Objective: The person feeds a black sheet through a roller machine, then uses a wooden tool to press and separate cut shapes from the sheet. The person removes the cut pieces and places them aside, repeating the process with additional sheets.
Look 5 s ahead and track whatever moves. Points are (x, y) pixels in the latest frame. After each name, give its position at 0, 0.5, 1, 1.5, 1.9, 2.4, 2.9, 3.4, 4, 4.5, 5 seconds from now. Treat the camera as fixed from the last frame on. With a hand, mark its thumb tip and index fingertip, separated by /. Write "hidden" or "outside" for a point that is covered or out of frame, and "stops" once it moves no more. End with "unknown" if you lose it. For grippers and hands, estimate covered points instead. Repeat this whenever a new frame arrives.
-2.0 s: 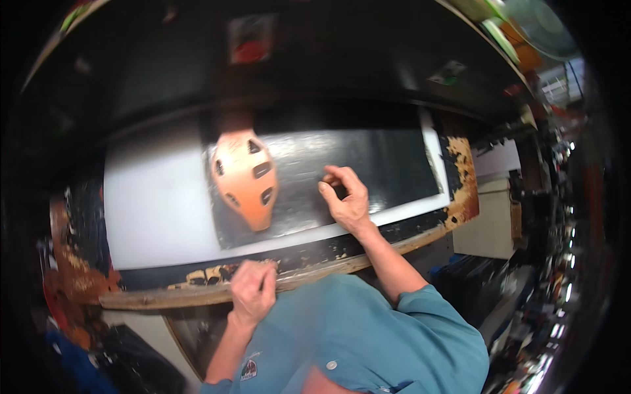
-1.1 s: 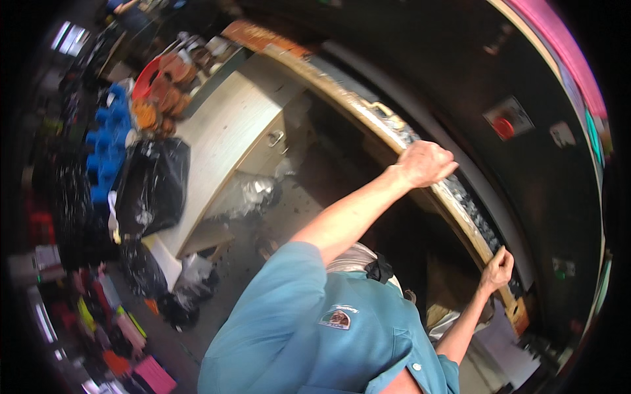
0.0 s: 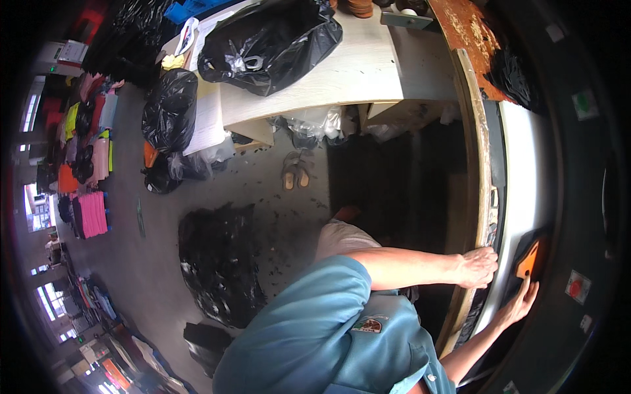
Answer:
orange wooden cutting die: (529, 258) (520, 263) (511, 291) (500, 324) (492, 310) (486, 308) (468, 300) hidden hidden (487, 304) (501, 297)
sliding wooden press table with white board: (508, 231) (469, 252) (469, 252) (469, 252) (469, 252) (469, 252) (427, 270) (434, 275) (440, 246) (454, 218) (420, 233)
left hand: (483, 289)/(480, 277) (502, 271)/(502, 265) (465, 254)/(479, 248) (454, 288)/(483, 275) (454, 290)/(482, 275) (443, 296)/(456, 298) (417, 281)/(409, 278) (430, 308)/(424, 300) (430, 311)/(427, 304) (412, 318)/(412, 310) (462, 286)/(482, 270)
right hand: (528, 282)/(535, 282) (499, 261)/(517, 261) (493, 299)/(508, 290) (478, 326)/(498, 324) (459, 306)/(487, 313) (455, 310)/(483, 325) outside (423, 355)/(417, 357) (421, 363)/(417, 362) (474, 315)/(492, 316) (469, 302)/(495, 300)

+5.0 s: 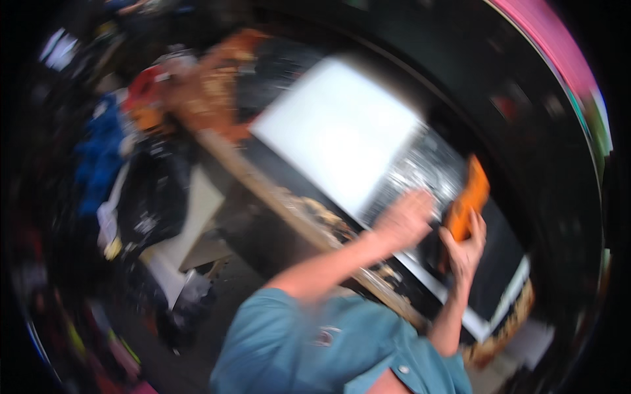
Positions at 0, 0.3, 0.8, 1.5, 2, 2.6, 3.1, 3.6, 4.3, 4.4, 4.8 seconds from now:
orange wooden cutting die: (466, 207) (472, 224) (499, 248) (480, 237) (474, 259) hidden hidden (471, 259) (496, 246) (501, 248) (516, 267)
sliding wooden press table with white board: (380, 197) (380, 197) (380, 197) (380, 197) (397, 231) (415, 247) (417, 253) (413, 252) (441, 246) stops
left hand: (426, 228)/(431, 203) (438, 257)/(449, 230) (424, 251)/(438, 230) (426, 252)/(439, 237) (392, 284)/(390, 285) (406, 272)/(397, 270) (415, 292)/(408, 291) (407, 299)/(402, 300) (446, 257)/(463, 239) (458, 265)/(473, 242) (443, 276)/(462, 256)
right hand: (444, 233)/(469, 211) (460, 248)/(477, 220) (480, 268)/(499, 245) (450, 261)/(481, 243) (474, 270)/(492, 263) (463, 314)/(462, 315) (455, 314)/(455, 313) (461, 316)/(463, 313) (472, 275)/(494, 248) (480, 277)/(495, 250) (494, 289)/(510, 268)

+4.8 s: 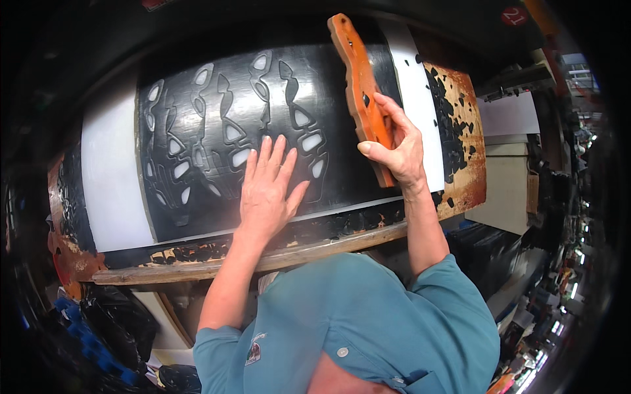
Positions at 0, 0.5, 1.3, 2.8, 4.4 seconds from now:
orange wooden cutting die: (364, 97) (352, 105) (370, 152) hidden (389, 121)
sliding wooden press table with white board: (266, 163) (266, 163) (287, 191) (287, 109) (266, 172)
left hand: (301, 184)/(294, 150) (298, 182)/(293, 152) (285, 229)/(283, 234) (242, 161)/(231, 161) (367, 180)/(351, 143)
right hand: (363, 146)/(373, 99) (344, 159)/(362, 114) (412, 162)/(414, 165) (366, 141)/(368, 142) (394, 165)/(390, 118)

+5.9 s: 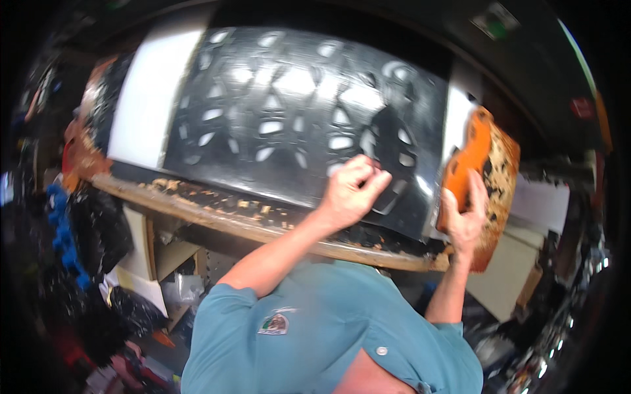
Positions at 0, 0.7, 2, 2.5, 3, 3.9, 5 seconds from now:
large black sheet: (301, 118) (301, 118) (301, 118) (312, 107) (300, 104) (283, 119) (283, 119)
bunch of black cut-out pieces: (389, 143) (396, 158) (493, 112) (216, 87) (200, 93) (229, 89) (266, 115)
left hand: (384, 177)/(373, 183) (407, 186)/(388, 166) (271, 150)/(263, 135) (174, 142)/(171, 135) (171, 138)/(185, 132) (186, 112)/(186, 112) (219, 187)/(235, 184)
right hand: (439, 196)/(466, 172) (418, 163)/(398, 162) (509, 106)/(509, 91) (209, 110)/(183, 97) (194, 142)/(190, 125) (250, 78)/(243, 93) (249, 169)/(240, 147)

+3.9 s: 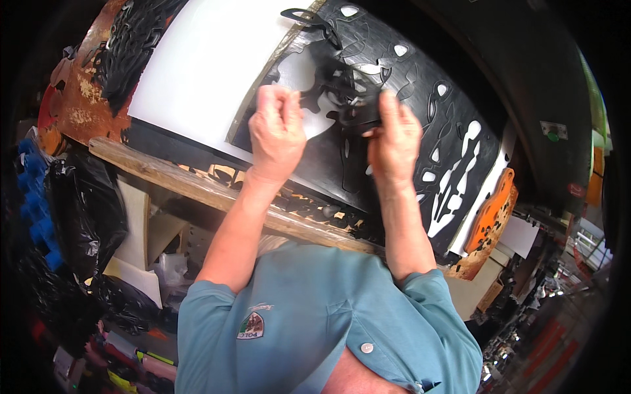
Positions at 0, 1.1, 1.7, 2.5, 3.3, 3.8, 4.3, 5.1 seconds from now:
bunch of black cut-out pieces: (353, 89) (391, 136) (405, 128) (399, 127) (437, 168) (435, 172) (440, 164) (439, 170)
left hand: (295, 94)/(291, 92) (313, 194)/(324, 191) (318, 179)/(327, 189) (371, 124)/(364, 126) (351, 214)/(348, 208) (363, 217)/(375, 220) (371, 220)/(371, 214) (416, 162)/(405, 172)
right hand: (395, 97)/(376, 105) (347, 180)/(357, 160) (398, 148)/(385, 147) (419, 142)/(397, 144) (403, 194)/(412, 186) (393, 205)/(404, 192) (431, 183)/(422, 188) (454, 173)/(436, 174)

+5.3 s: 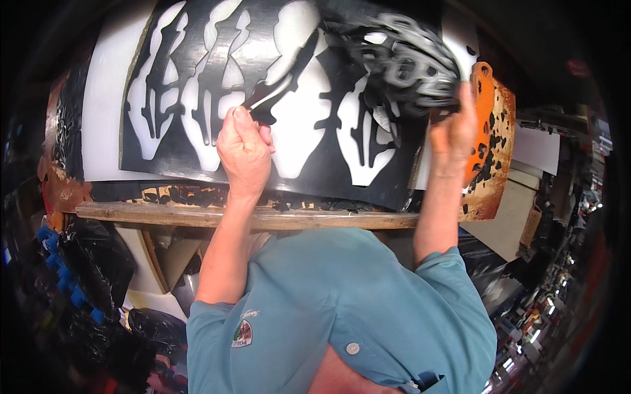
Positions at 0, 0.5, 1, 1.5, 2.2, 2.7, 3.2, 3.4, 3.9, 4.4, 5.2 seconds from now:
orange wooden cutting die: (480, 118) (480, 118) (480, 118) (480, 118) (480, 118) (480, 118) (471, 118) (466, 118) (470, 115) (478, 121) (233, 55)
large black sheet: (276, 98) (276, 98) (276, 98) (276, 98) (276, 98) (271, 81) (286, 99) (302, 121) (303, 111) (301, 110) (247, 81)
bunch of black cut-out pieces: (409, 64) (546, 96) (264, 108) (77, 110) (77, 113) (65, 123) stops
left hand: (249, 107)/(260, 122) (273, 116)/(271, 116) (248, 162)/(264, 170) (49, 114)/(70, 99) (63, 150)/(72, 152) (301, 198)/(317, 149) (316, 224)/(337, 192) (336, 267)/(351, 240) (366, 258)/(373, 236) (199, 113)/(188, 88) (198, 125)/(189, 97)
right hand: (466, 84)/(455, 75) (566, 114)/(571, 107) (277, 202)/(266, 182) (356, 95)/(352, 94) (367, 94)/(365, 93) (438, 105)/(454, 97) (453, 140)/(479, 122) (473, 133)/(480, 122) (456, 139)/(481, 115) (468, 139)/(486, 115) (222, 103)/(261, 38)

